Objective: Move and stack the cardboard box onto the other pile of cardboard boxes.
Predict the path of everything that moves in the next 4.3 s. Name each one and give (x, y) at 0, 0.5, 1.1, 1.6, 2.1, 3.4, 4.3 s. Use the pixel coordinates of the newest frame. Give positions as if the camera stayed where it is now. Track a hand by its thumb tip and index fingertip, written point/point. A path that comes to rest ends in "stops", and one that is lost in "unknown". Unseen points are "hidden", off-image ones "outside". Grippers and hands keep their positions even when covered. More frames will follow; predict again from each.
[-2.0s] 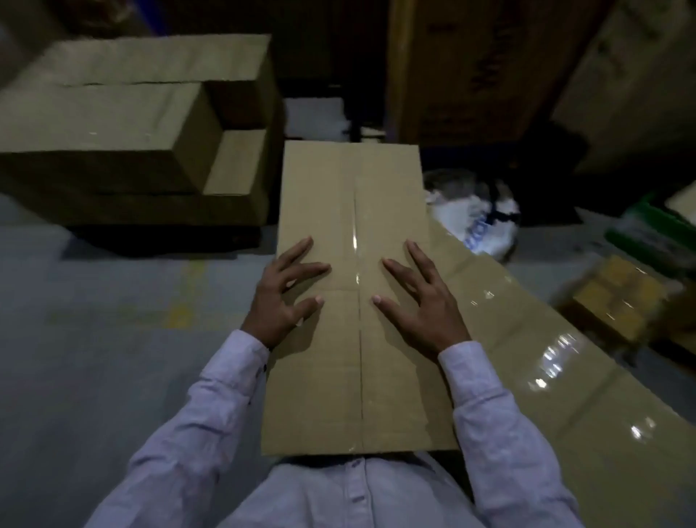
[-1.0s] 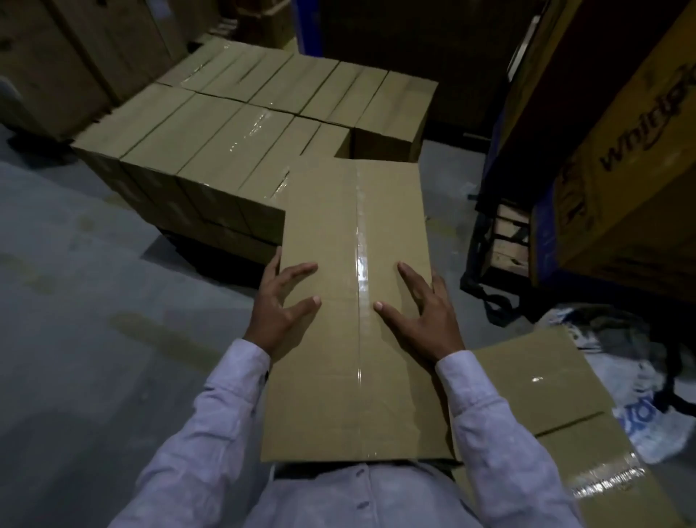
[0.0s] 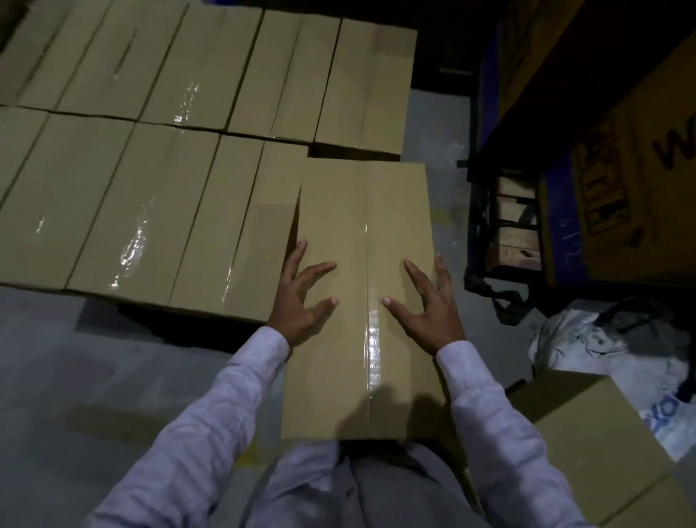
long taped cardboard box: (367, 288) (356, 258) (350, 252) (346, 248) (344, 238) (343, 236) (339, 234)
left hand: (337, 293)/(333, 262) (331, 261)/(328, 238) (294, 310)/(296, 295) (284, 331)/(288, 329) (267, 321)/(274, 320) (273, 322)/(280, 326) (327, 153)/(316, 151)
right hand: (386, 296)/(408, 256) (369, 264)/(384, 234) (370, 300)/(392, 280) unknown

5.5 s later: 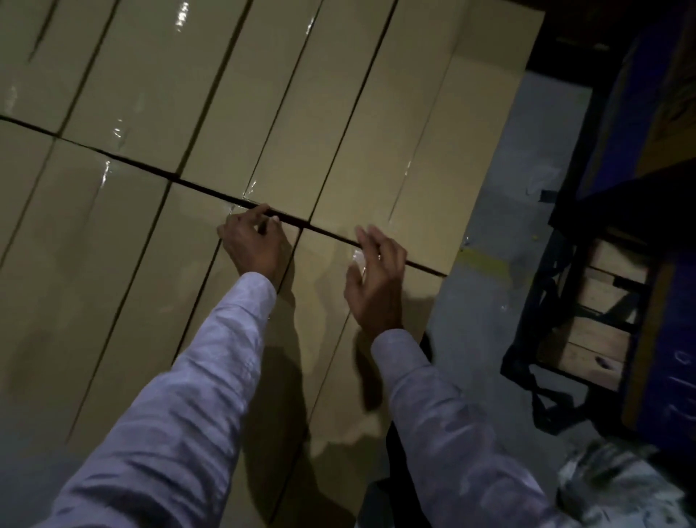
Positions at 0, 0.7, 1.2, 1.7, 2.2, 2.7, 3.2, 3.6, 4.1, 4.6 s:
long taped cardboard box: (283, 98) (292, 76) (289, 74) (285, 78) (279, 92) stops
left hand: (273, 215)/(268, 207) (209, 188)/(187, 184) (190, 178)/(181, 178) (182, 180)/(177, 177) (287, 261)/(284, 245) (327, 225)/(313, 211) (315, 217)/(307, 212) (317, 228)/(316, 218) (273, 436)/(273, 408) outside
right hand: (357, 262)/(363, 226) (276, 211)/(316, 196) (277, 221)/(309, 206) (285, 229)/(309, 210) (365, 286)/(378, 261) (404, 273)/(457, 264) (406, 278)/(451, 266) (412, 287)/(450, 265) (333, 456)/(362, 420) outside

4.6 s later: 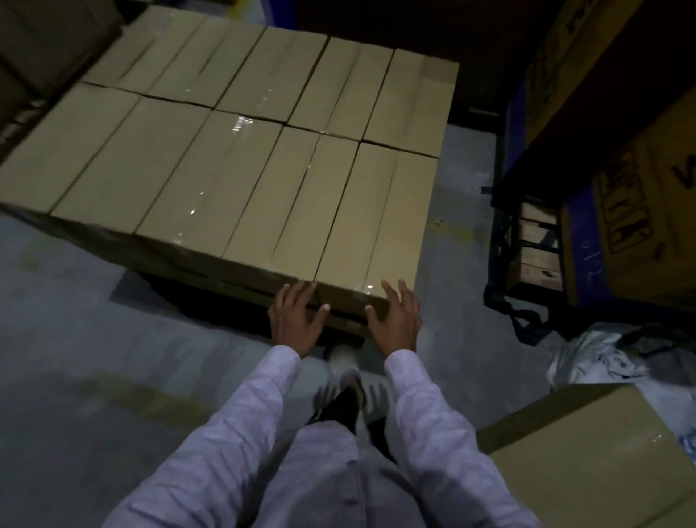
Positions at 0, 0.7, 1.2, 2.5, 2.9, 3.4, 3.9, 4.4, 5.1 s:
long taped cardboard box: (381, 216) (381, 216) (381, 216) (372, 260) (368, 271) (362, 281) (355, 295) stops
long taped cardboard box: (296, 198) (296, 198) (296, 198) (296, 198) (296, 198) (296, 198) (296, 198) (293, 211) (288, 217)
left hand: (326, 303)/(316, 285) (243, 345)/(232, 317) (266, 349)/(264, 321) (319, 313)/(311, 299) (317, 316)/(309, 300) (315, 317)/(307, 301) (303, 318)/(296, 302) (250, 292)/(237, 275) (250, 293)/(241, 278)
right hand: (369, 306)/(383, 282) (291, 342)/(308, 309) (315, 361)/(335, 332) (383, 337)/(402, 323) (385, 339)/(401, 325) (384, 338)/(401, 326) (333, 335)/(354, 328) (285, 314)/(307, 295) (301, 313)/(317, 295)

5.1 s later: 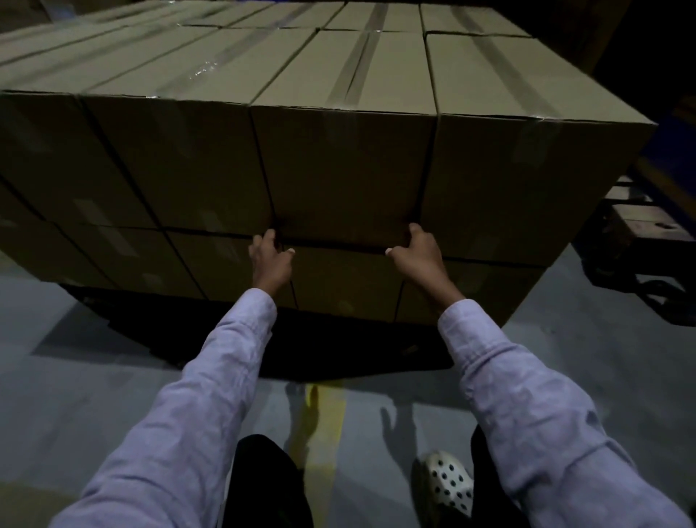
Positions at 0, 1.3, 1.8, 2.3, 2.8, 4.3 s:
left hand: (289, 246)/(272, 228) (270, 234)/(262, 228) (275, 241)/(256, 229) (286, 241)/(281, 231) (411, 248)/(412, 240) (277, 252)/(259, 237)
right hand: (392, 244)/(412, 215) (406, 261)/(422, 233) (417, 264)/(431, 234) (442, 252)/(436, 246) (542, 251)/(576, 221) (411, 246)/(425, 213)

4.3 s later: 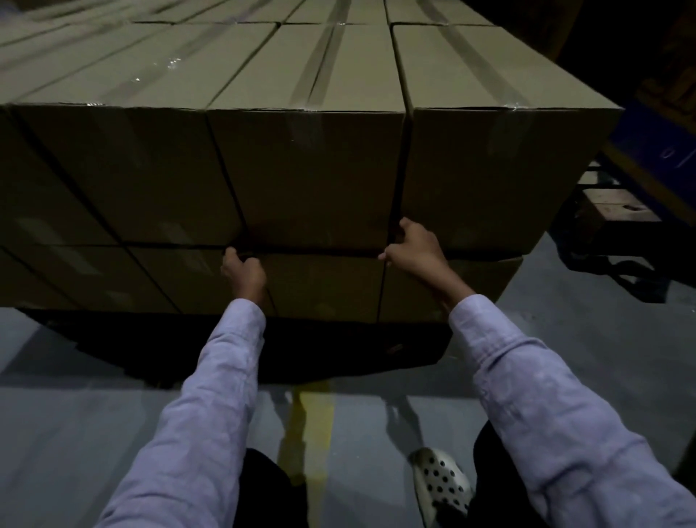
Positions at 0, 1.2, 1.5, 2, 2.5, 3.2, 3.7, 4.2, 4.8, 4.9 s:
long taped cardboard box: (500, 114) (492, 114) (488, 113) stops
left hand: (248, 261)/(229, 246) (417, 274)/(416, 245) (421, 274)/(429, 250) (404, 280)/(414, 267) (402, 279)/(413, 261) (412, 278)/(405, 242) (416, 271)/(400, 240) (406, 264)/(414, 239) (403, 269)/(405, 243) (402, 268)/(403, 237)
right hand: (386, 247)/(399, 212) (504, 248)/(547, 233) (513, 240)/(555, 211) (541, 245)/(561, 217) (546, 248)/(563, 219) (521, 247)/(563, 217) (545, 219)/(556, 206) (542, 237)/(551, 211) (542, 242)/(546, 222) (543, 242)/(548, 220)

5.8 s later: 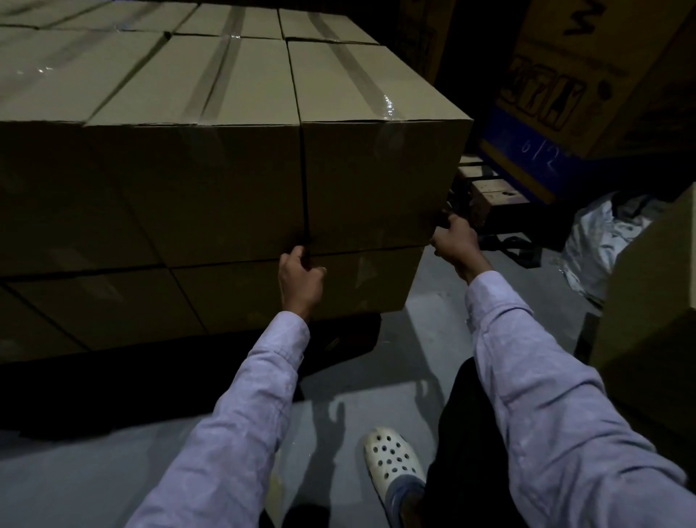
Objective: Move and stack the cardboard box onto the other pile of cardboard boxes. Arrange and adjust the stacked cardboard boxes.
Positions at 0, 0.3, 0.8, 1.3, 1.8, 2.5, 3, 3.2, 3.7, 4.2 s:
left hand: (320, 262)/(301, 242) (310, 280)/(300, 255) (154, 309)/(128, 268) unknown
right hand: (435, 234)/(440, 212) (392, 278)/(400, 267) (217, 276)/(197, 241) outside unknown

